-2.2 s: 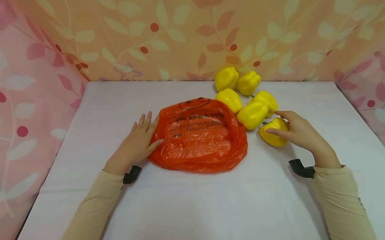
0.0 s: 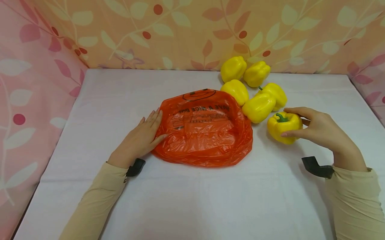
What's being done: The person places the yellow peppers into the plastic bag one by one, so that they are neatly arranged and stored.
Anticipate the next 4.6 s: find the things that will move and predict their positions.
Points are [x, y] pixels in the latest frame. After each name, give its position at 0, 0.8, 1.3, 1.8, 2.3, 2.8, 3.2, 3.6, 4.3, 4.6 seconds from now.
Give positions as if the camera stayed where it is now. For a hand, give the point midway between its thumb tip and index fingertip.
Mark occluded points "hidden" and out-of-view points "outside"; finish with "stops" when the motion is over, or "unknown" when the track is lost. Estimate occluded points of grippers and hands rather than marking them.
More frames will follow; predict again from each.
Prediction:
yellow bell pepper: [285, 127] [275, 125] [259, 123] [235, 117] [212, 114] [192, 106] [180, 109] [176, 113] [181, 113] [179, 115]
right hand: [285, 122] [276, 123] [260, 122] [234, 116] [212, 112] [191, 103] [178, 104] [174, 109] [180, 111] [180, 112]

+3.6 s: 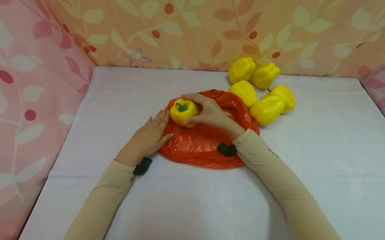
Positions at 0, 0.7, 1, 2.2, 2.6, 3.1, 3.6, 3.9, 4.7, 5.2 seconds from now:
right hand: [182, 108] [188, 111] [187, 112] [208, 102] [233, 99] [258, 104] [268, 105] [269, 107] [270, 112] [274, 111]

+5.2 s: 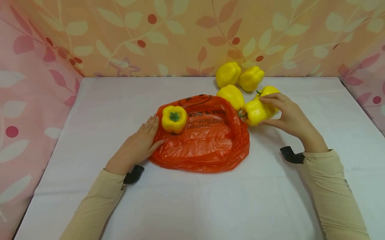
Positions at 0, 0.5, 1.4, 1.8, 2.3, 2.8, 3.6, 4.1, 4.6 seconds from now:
yellow bell pepper: [258, 112] [255, 109] [235, 110] [218, 110] [203, 116] [202, 122] [206, 122] [208, 121] [209, 119]
right hand: [261, 112] [263, 109] [245, 107] [227, 108] [210, 112] [205, 118] [205, 119] [207, 120] [210, 116]

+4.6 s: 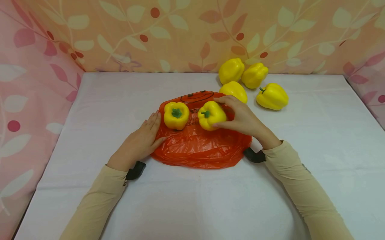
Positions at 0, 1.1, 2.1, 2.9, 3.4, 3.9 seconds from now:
yellow bell pepper: [212, 116] [206, 112] [203, 110] stops
right hand: [213, 113] [210, 109] [210, 106] [211, 106] [215, 102] [232, 91]

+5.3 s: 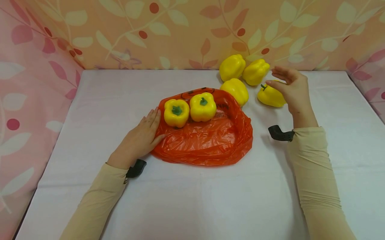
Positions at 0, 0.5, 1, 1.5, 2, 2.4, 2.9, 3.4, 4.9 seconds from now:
yellow bell pepper: [272, 95] [272, 95] [272, 93] [273, 93] [276, 93] [280, 93] [285, 96] [286, 94] [252, 96]
right hand: [271, 72] [274, 76] [271, 80] [272, 81] [278, 80] [285, 80] [290, 86] [293, 85] [259, 91]

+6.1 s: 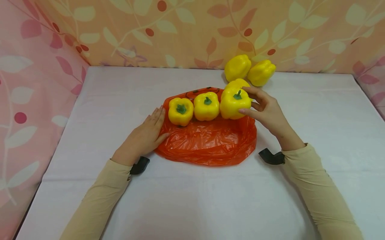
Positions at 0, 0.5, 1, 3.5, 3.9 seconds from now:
right hand: [241, 98] [239, 102] [238, 105] [249, 94] [250, 87]

